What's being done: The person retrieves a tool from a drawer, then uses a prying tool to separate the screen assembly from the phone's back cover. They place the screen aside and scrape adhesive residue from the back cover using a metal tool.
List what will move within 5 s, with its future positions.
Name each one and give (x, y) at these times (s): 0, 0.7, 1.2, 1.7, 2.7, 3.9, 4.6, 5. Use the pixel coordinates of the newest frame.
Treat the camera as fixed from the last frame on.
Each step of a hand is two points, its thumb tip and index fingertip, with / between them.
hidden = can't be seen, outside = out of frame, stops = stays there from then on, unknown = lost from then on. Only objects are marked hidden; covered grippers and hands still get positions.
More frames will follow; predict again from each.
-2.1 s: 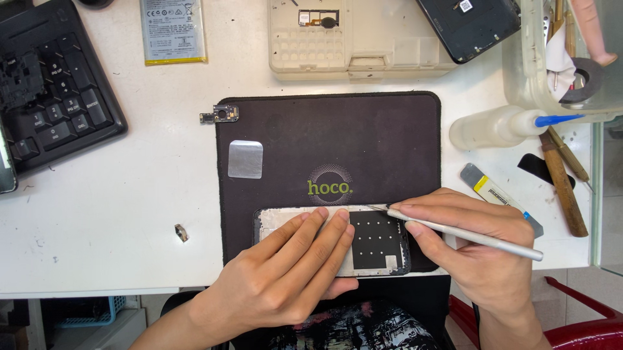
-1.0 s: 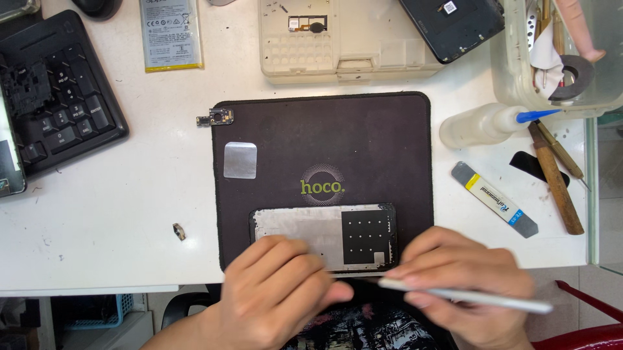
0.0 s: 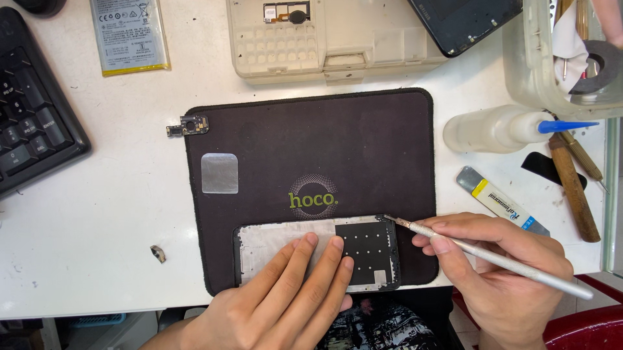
silver metal craft knife: (489, 256) (486, 257) (486, 255) (487, 253) (479, 289) (471, 289) (480, 286) (479, 259)
right hand: (436, 234)/(441, 221) (435, 239)/(439, 221) (434, 238)/(439, 219) (439, 237)/(442, 217) (428, 245)/(438, 241) (424, 247)/(433, 238) (431, 247)/(439, 237) (421, 241)/(422, 222)

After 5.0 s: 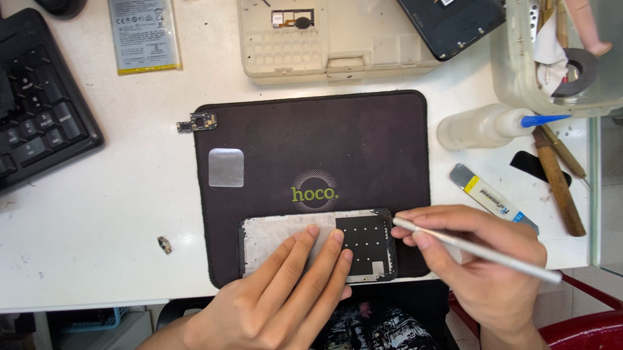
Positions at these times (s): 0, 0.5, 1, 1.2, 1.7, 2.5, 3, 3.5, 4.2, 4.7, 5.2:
silver metal craft knife: (469, 247) (450, 241) (431, 250) (438, 252) (437, 253) (442, 249) (437, 248) (436, 251) (431, 252) (422, 250) (422, 253)
right hand: (415, 232)/(416, 214) (405, 227)/(406, 214) (392, 234)/(396, 215) (397, 231)/(401, 213) (394, 232)/(399, 217) (398, 233)/(401, 214) (394, 237)/(397, 215) (390, 238)/(393, 215) (390, 239)/(391, 216) (380, 241)/(383, 218) (379, 239)/(381, 215)

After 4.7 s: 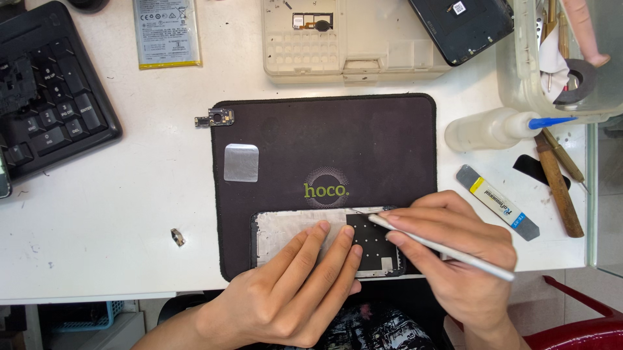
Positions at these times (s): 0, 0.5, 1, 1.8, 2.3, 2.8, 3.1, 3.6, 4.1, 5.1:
silver metal craft knife: (432, 244) (433, 247) (434, 244) (441, 242) (441, 243) (441, 242) (433, 245) (430, 248) (445, 249) (434, 254)
right hand: (391, 236)/(395, 212) (390, 233)/(393, 209) (395, 235)/(397, 212) (398, 229)/(403, 207) (402, 229)/(407, 208) (399, 228)/(406, 208) (392, 232)/(399, 211) (392, 232)/(400, 213) (398, 226)/(404, 211) (391, 229)/(396, 215)

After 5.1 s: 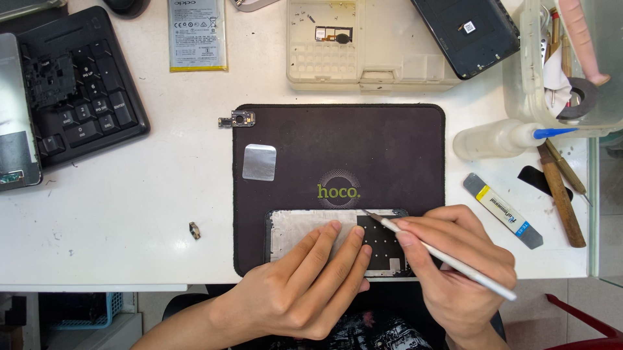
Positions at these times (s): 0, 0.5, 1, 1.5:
silver metal craft knife: (439, 254) (436, 257) (423, 256) (439, 255)

